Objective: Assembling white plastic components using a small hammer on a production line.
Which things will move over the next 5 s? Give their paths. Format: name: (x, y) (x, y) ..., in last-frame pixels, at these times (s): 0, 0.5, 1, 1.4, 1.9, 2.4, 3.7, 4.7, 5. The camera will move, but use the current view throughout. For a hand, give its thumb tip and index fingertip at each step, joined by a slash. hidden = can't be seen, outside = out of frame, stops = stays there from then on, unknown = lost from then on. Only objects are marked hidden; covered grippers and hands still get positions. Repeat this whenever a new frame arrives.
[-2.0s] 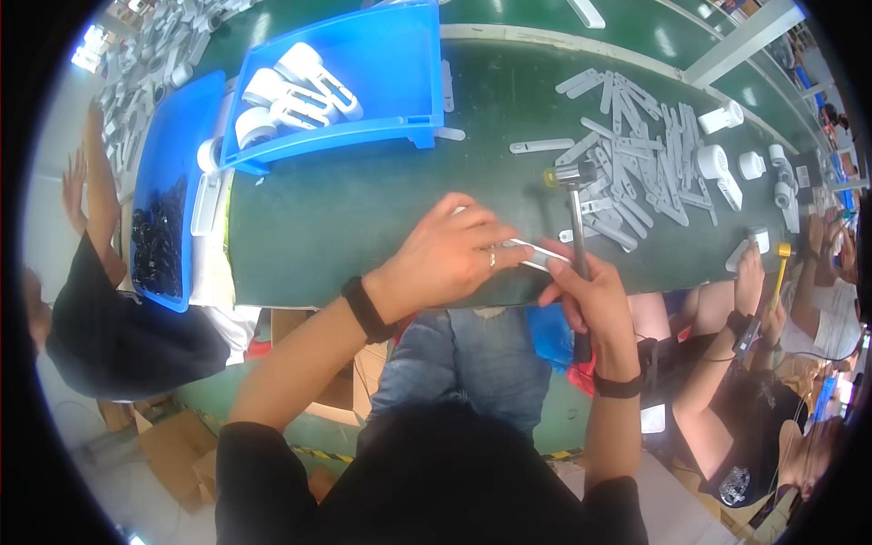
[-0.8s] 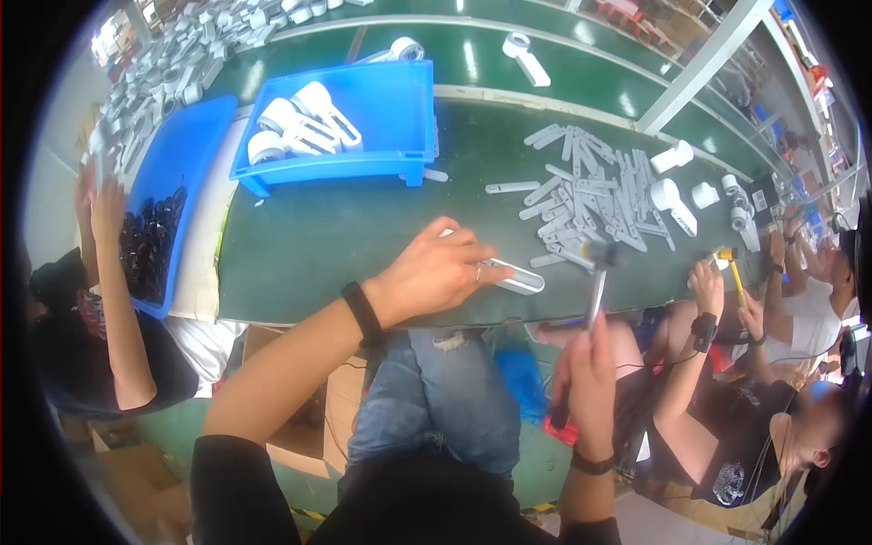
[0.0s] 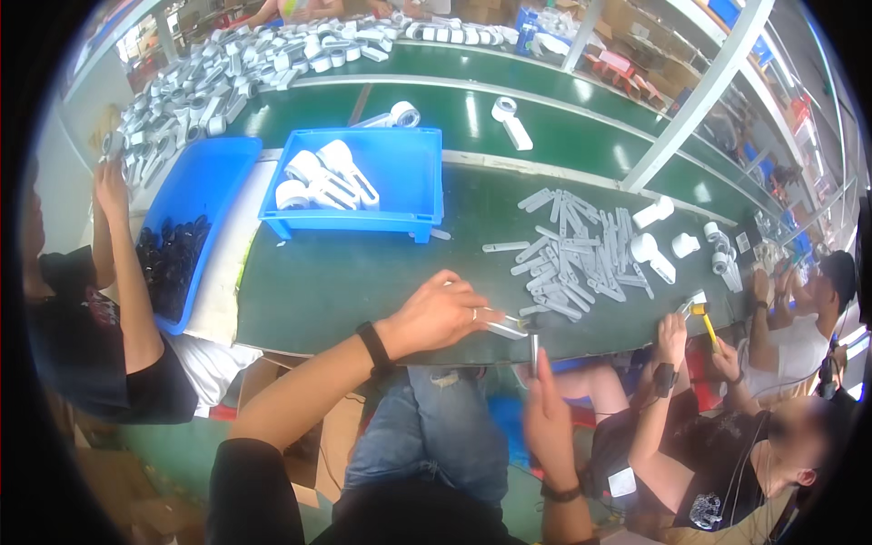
small hammer: (534, 354) (553, 354) (512, 322) (517, 324) (477, 325) (446, 329) (514, 288) (503, 292) (493, 295)
white plastic fan housing: (484, 317) (469, 302) (464, 299) (464, 297) (460, 300) (459, 298) (234, 234) stops
white plastic fan housing: (349, 169) (349, 169) (349, 169) (349, 169) (349, 169) (349, 169) (362, 173) (437, 306) (435, 307)
left hand: (479, 325)/(499, 317) (450, 331)/(468, 306) (425, 314)/(444, 298) (425, 315)/(443, 296) (432, 319)/(397, 250) (428, 314)/(399, 246) (360, 178)/(374, 173) (450, 321)/(459, 297) (450, 322)/(455, 309)
right hand: (531, 385)/(541, 350) (546, 392)/(558, 355) (510, 365)/(520, 325) (506, 374)/(521, 329) (479, 369)/(488, 329) (458, 362)/(463, 320) (509, 316)/(505, 297) (484, 324)/(490, 310) (483, 325)/(485, 311)

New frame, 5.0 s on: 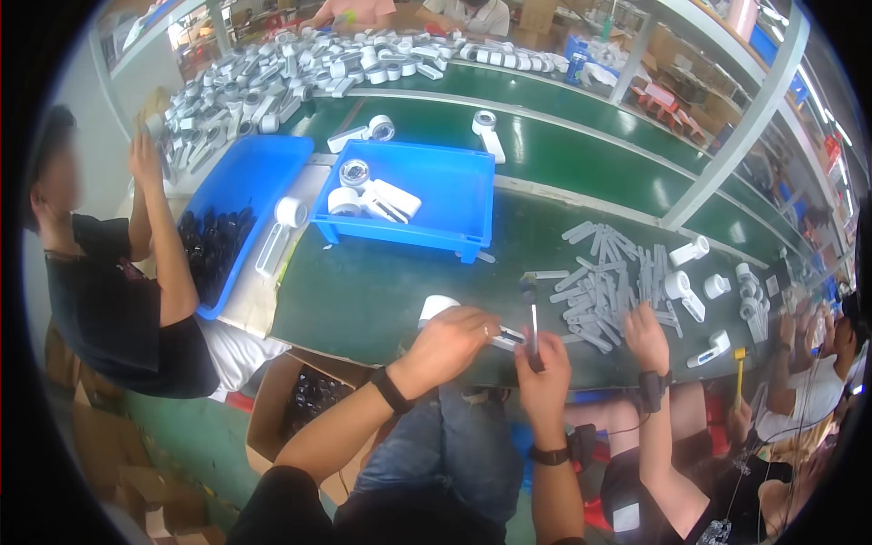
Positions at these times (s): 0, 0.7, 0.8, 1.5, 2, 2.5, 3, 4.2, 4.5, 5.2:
small hammer: (531, 320) (552, 326) (567, 321) (582, 321) (580, 342) (542, 314) (527, 312) (528, 318) (583, 340) (546, 369)
white plastic fan housing: (474, 326) (474, 324) (471, 324) (474, 326) (474, 326) (466, 324) (475, 327) (481, 329) (500, 332) (494, 330)
gray plastic cover strip: (548, 275) (548, 275) (548, 275) (546, 272) (522, 346) (492, 331) (498, 334) (493, 333) (518, 338) (513, 336)
left hand: (488, 342)/(494, 330) (490, 339)/(491, 328) (487, 341)/(491, 326) (527, 268)/(527, 258) (501, 338)/(503, 331) (474, 339)/(479, 295) (469, 337)/(486, 326) (471, 337)/(497, 333) (486, 343)/(515, 335) (483, 341)/(511, 335)
right hand: (519, 349)/(523, 334) (543, 354)/(542, 331) (549, 353)/(549, 333) (555, 348)/(553, 346) (545, 359)/(543, 348) (519, 337)/(518, 333) (515, 339)/(517, 330) (509, 339)/(503, 338) (561, 368)/(555, 353) (549, 404)/(566, 367)

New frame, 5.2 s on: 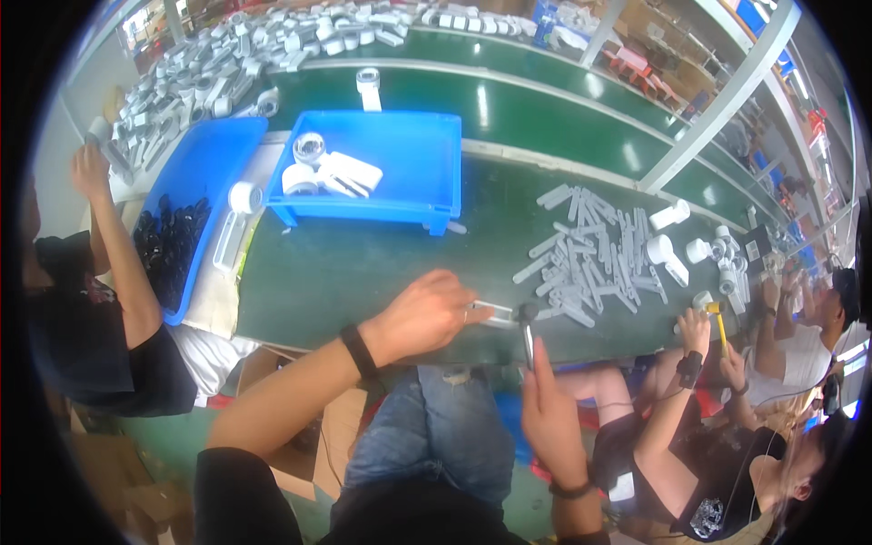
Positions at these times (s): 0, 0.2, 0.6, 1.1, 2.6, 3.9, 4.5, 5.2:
small hammer: (529, 347) (528, 351) (580, 355) (534, 338) (537, 342) (523, 331) (515, 337) (557, 347)
white plastic fan housing: (470, 308) (469, 313) (484, 306) (481, 309) (485, 311) stops
gray plastic cover strip: (490, 313) (489, 319) (468, 315) stops
left hand: (459, 321)/(489, 312) (465, 320)/(491, 305) (458, 323)/(488, 308) (438, 333)/(459, 315) (445, 336)/(454, 296) (447, 332)/(460, 315) stops
right hand: (535, 385)/(550, 344) (530, 377)/(541, 338) (570, 396)/(578, 357) (529, 387)/(544, 340) (528, 390)/(545, 344) (523, 380)/(537, 332) (513, 375)/(529, 329) (524, 383)/(538, 360)

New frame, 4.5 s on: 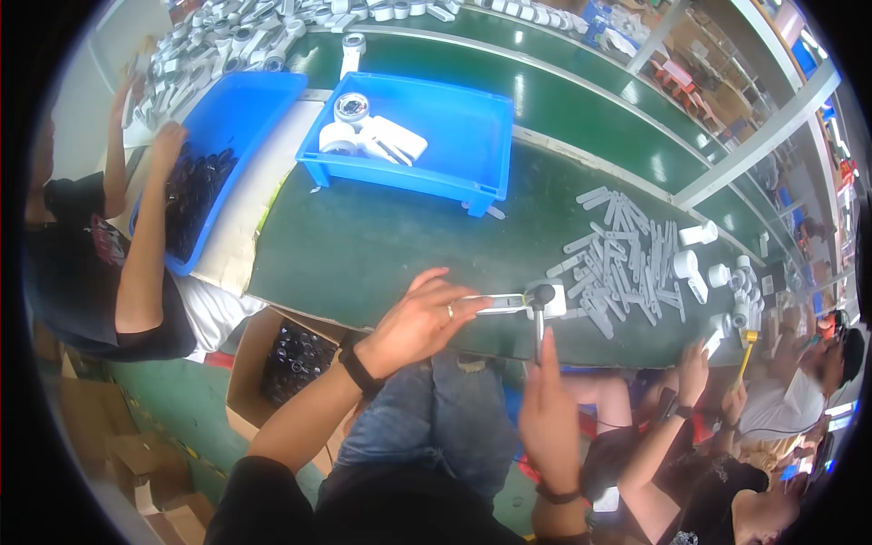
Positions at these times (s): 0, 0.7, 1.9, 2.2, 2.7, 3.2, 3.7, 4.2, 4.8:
small hammer: (540, 331) (579, 347) (556, 311) (580, 299) (574, 313) (558, 321) (561, 312) (611, 302) (593, 305)
white plastic fan housing: (518, 302) (515, 304) (496, 321) (500, 313) stops
gray plastic cover strip: hidden hidden hidden hidden (597, 207) (597, 207) (591, 195) (582, 183) (529, 313)
gray plastic cover strip: hidden hidden hidden hidden (588, 194) (546, 198) (554, 199) (561, 201) (561, 201)
left hand: (472, 313)/(490, 300) (468, 314)/(485, 300) (482, 337)/(497, 294) (486, 326)/(503, 273) (573, 203)/(568, 194) (543, 191)/(534, 193) (589, 213)/(575, 204) (583, 219)/(582, 219) (492, 319)/(511, 267)
right hand: (532, 370)/(555, 325) (542, 380)/(557, 358) (530, 354)/(546, 350) (551, 330)/(559, 317) (551, 325)/(550, 324) (541, 333)/(541, 328) (544, 329)/(545, 330) (585, 315)/(579, 304) (556, 327)/(556, 316)

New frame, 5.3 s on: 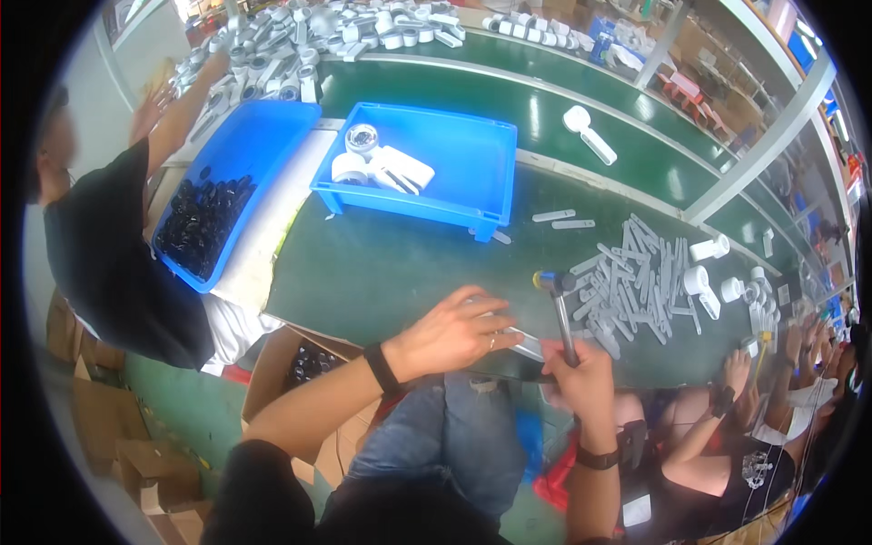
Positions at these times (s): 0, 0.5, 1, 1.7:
small hammer: (563, 320) (562, 324) (590, 347) (570, 381)
right hand: (549, 352)/(545, 347) (540, 349)/(533, 344) (573, 378)/(572, 355) (559, 420)/(583, 380)

